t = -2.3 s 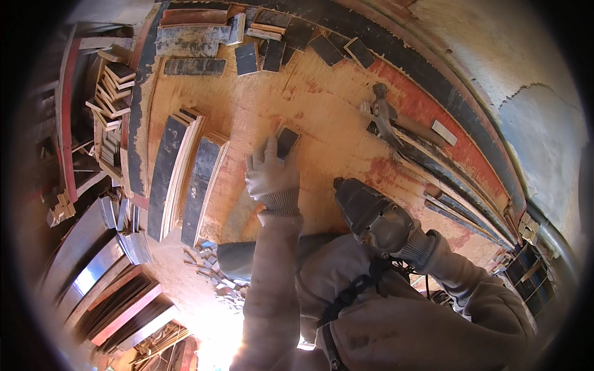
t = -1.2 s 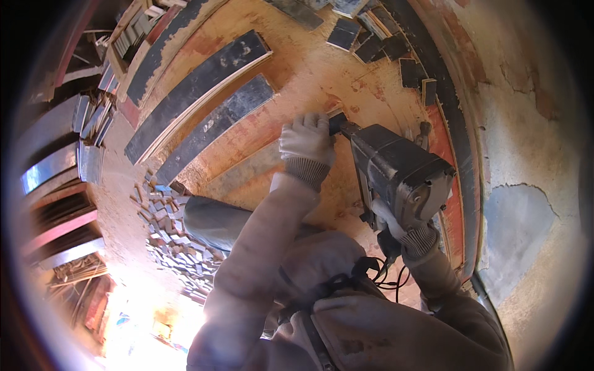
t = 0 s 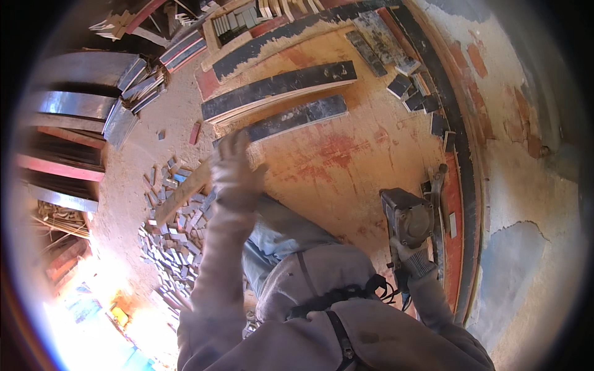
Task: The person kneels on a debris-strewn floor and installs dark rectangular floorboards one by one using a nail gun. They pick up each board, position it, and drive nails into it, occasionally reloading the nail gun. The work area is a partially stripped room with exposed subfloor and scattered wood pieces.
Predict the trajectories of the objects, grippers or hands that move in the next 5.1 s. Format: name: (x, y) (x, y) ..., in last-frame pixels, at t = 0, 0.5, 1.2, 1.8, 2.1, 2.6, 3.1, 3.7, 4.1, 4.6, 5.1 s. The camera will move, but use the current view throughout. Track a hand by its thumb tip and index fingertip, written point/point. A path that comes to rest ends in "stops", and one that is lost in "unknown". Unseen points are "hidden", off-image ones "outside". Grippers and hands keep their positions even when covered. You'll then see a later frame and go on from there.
black nail gun: (407, 218) (394, 221) (380, 235) (378, 236) (383, 234) (396, 215) (401, 203) (414, 215) (401, 222) (390, 224) (384, 230)
long dark board: (283, 121) (318, 161) (298, 166) (313, 166) (314, 166) (312, 165) (311, 165) (304, 169) (231, 192) hidden hidden
long dark board: hidden (282, 122) (282, 122) (282, 122) (282, 122) (282, 122) (282, 122) (282, 122) (282, 122) (286, 127) (273, 177)
small dark wood block: (415, 101) (415, 101) (403, 125) (369, 159) (370, 159) (370, 157) (367, 158) (367, 159) (274, 161) hidden hidden
left hand: (260, 162)/(245, 131) (336, 166)/(335, 136) (388, 137)/(390, 119) (354, 171)/(355, 151) (353, 170)/(354, 151) (358, 168)/(357, 151) (361, 172)/(359, 151) (331, 168)/(337, 150) (248, 194)/(243, 167) (290, 149)/(289, 127) (395, 105)/(385, 86)
right hand: (388, 242)/(394, 235) (377, 243)/(392, 225) (361, 255)/(373, 237) (361, 257)/(375, 235) (365, 256)/(380, 230) (378, 235)/(383, 219) (387, 224)/(389, 211) (395, 237)/(401, 231) (386, 245)/(397, 227) (378, 244)/(388, 224) (383, 237)/(375, 227)

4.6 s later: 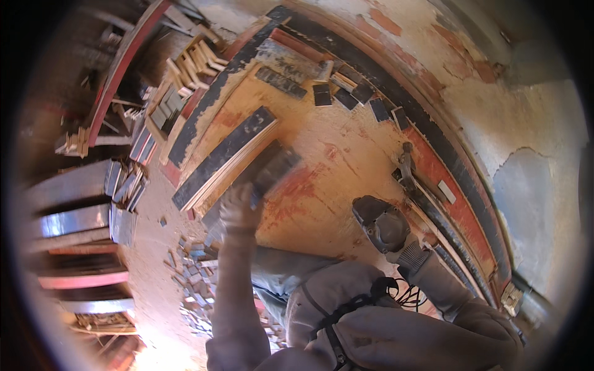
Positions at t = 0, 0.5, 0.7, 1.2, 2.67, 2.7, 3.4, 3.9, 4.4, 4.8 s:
black nail gun: (381, 224) (379, 230) (380, 231) (378, 234) (378, 236) (378, 236) (389, 212) (393, 210) (409, 204) (404, 219)
long dark board: (249, 184) (259, 229) (259, 229) (276, 216) (271, 223) (271, 223) (277, 220) (283, 218) (289, 213) (289, 213)
small dark wood block: (322, 95) (322, 94) (323, 99) (332, 181) (330, 186) (330, 186) (331, 183) stops
left hand: (261, 200)/(250, 183) (333, 112)/(315, 100) (330, 114)/(317, 104) (326, 196)/(321, 172) (329, 197)/(317, 178) (328, 197)/(317, 178) (330, 195)/(320, 178) (335, 192)/(324, 176) (330, 186)/(325, 176) (336, 193)/(325, 178)
right hand: (376, 247)/(379, 224) (380, 238)/(371, 231) (369, 251)/(367, 230) (370, 254)/(369, 232) (374, 251)/(369, 237) (374, 251)/(369, 238) (384, 229)/(383, 207) (381, 226)/(382, 214) (396, 238)/(399, 230) (398, 241)/(401, 236)

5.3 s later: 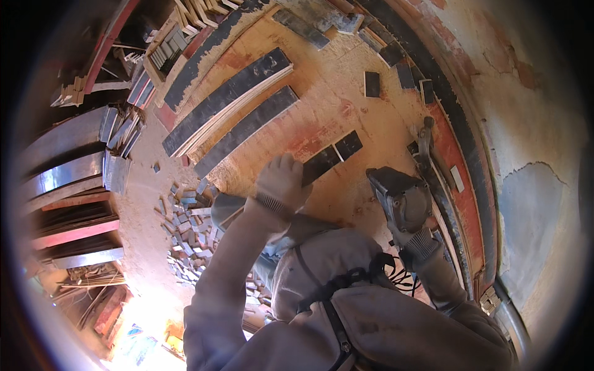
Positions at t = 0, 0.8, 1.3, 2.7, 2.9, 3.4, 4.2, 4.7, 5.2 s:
black nail gun: (400, 198) (392, 202) (394, 204) (389, 203) (383, 181) (381, 171) (399, 172) (403, 183) (383, 191)
long dark board: (245, 129) (245, 129) (240, 140) (258, 164) (260, 164) (264, 164) (267, 160) (269, 160) (263, 182)
small dark wood block: (372, 84) (371, 84) (291, 107) (314, 139) (315, 138) (316, 137) (317, 136) (315, 138) (314, 152)
left hand: (304, 187)/(295, 167) (375, 92)/(360, 81) (291, 120)/(288, 98) (313, 150)/(305, 130) (314, 148)/(308, 131) (319, 150)/(313, 131) (305, 149)/(296, 133) (298, 157)/(288, 137) (277, 185)/(269, 167)
right hand: (385, 221)/(392, 207) (382, 222)/(388, 201) (382, 220)/(384, 198) (372, 233)/(379, 200) (373, 202)/(372, 182) (364, 196)/(365, 188) (387, 202)/(392, 188) (390, 215)/(394, 206) (375, 215)/(379, 190)

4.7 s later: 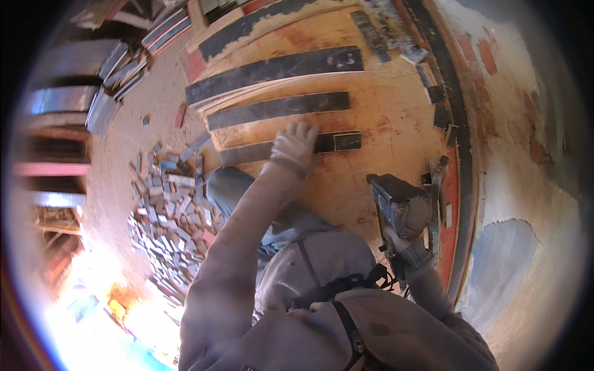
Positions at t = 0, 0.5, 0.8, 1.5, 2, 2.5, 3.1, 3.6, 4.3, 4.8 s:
black nail gun: (401, 206) (385, 209) (380, 211) (376, 221) (376, 224) (373, 224) (372, 229) (380, 220) (407, 192) (396, 191)
long dark board: (286, 147) (280, 168) hidden hidden hidden hidden hidden hidden hidden hidden
long dark board: (278, 107) (278, 107) (278, 107) (278, 107) (281, 128) (284, 149) (284, 151) (286, 153) (292, 154) (296, 153)
small dark wood block: (347, 142) (348, 156) hidden hidden hidden hidden hidden hidden hidden hidden
small dark wood block: (441, 116) (441, 116) (441, 116) (441, 116) (377, 139) (352, 145) (352, 145) (353, 145) (358, 146) (360, 146)
left hand: (319, 154)/(316, 131) (298, 176)/(299, 155) (242, 171)/(228, 139) (418, 129)/(437, 115) (374, 140)/(378, 131) (344, 155)/(348, 131) (345, 156)/(342, 133) (347, 155)/(342, 134) (350, 156)/(350, 137) (354, 157)/(351, 134)
right hand: (383, 232)/(386, 225) (373, 229)/(381, 207) (367, 228)/(374, 204) (365, 237)/(374, 217) (366, 242)/(369, 219) (360, 242)/(368, 223) (359, 248)/(369, 227) (363, 242)/(371, 218) (397, 205)/(395, 187) (379, 209)/(379, 203)

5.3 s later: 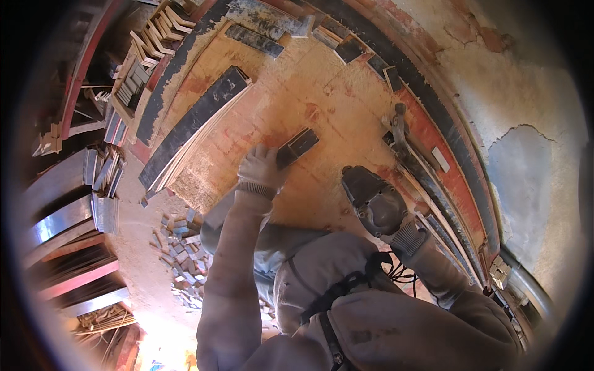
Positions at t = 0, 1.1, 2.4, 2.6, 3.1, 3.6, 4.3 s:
black nail gun: (374, 199) (363, 205) (363, 213) (363, 215) (366, 214) (367, 214) (376, 159)
long dark board: (192, 123) (265, 162) (261, 171) (261, 170) (263, 167) (261, 169) (257, 172)
small dark wood block: (349, 50) (349, 50) (303, 138) (303, 137) (302, 138) (302, 137) (310, 134)
left hand: (291, 166)/(279, 147) (264, 180)/(245, 156) (307, 150)/(295, 127) (306, 150)/(293, 129) (301, 150)/(294, 131) (301, 150)/(292, 131) (306, 148)/(299, 129)
right hand: (366, 219)/(368, 194) (357, 225)/(360, 202) (356, 236)/(359, 210) (354, 237)/(354, 211) (358, 234)/(358, 209) (357, 240)/(360, 215) (360, 186)/(361, 173)

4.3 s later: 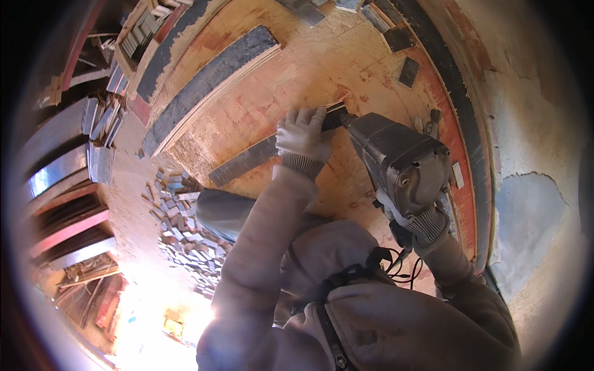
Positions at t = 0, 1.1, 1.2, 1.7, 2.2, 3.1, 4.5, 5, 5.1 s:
black nail gun: (399, 162) (395, 185) (395, 183) (387, 181) (373, 196) (370, 207) (405, 163) (401, 155) (395, 155)
long dark board: (267, 148) (279, 156) (281, 170) hidden hidden hidden hidden hidden hidden
long dark board: (206, 85) (206, 85) (206, 85) (202, 86) (279, 146) (273, 151) stops
small dark wood block: (334, 118) (348, 116) (360, 129) hidden hidden hidden hidden hidden hidden
small dark wood block: (408, 71) (408, 71) (408, 71) (408, 71) (408, 71) (332, 124) stops
left hand: (326, 131)/(323, 110) (311, 153)/(303, 129) (304, 169)/(295, 144) (206, 108)/(184, 80) (322, 138)/(307, 104) (325, 137)/(315, 110) (333, 134)/(323, 112) (333, 136)/(325, 108) (332, 136)/(325, 105)
right hand: (377, 187)/(380, 172) (384, 211)/(389, 213) (384, 209)/(389, 211) (379, 209)/(383, 192) (365, 220)/(371, 193) (357, 239)/(369, 199) (383, 183)/(379, 181) (379, 191)/(376, 183) (377, 189)/(374, 185)

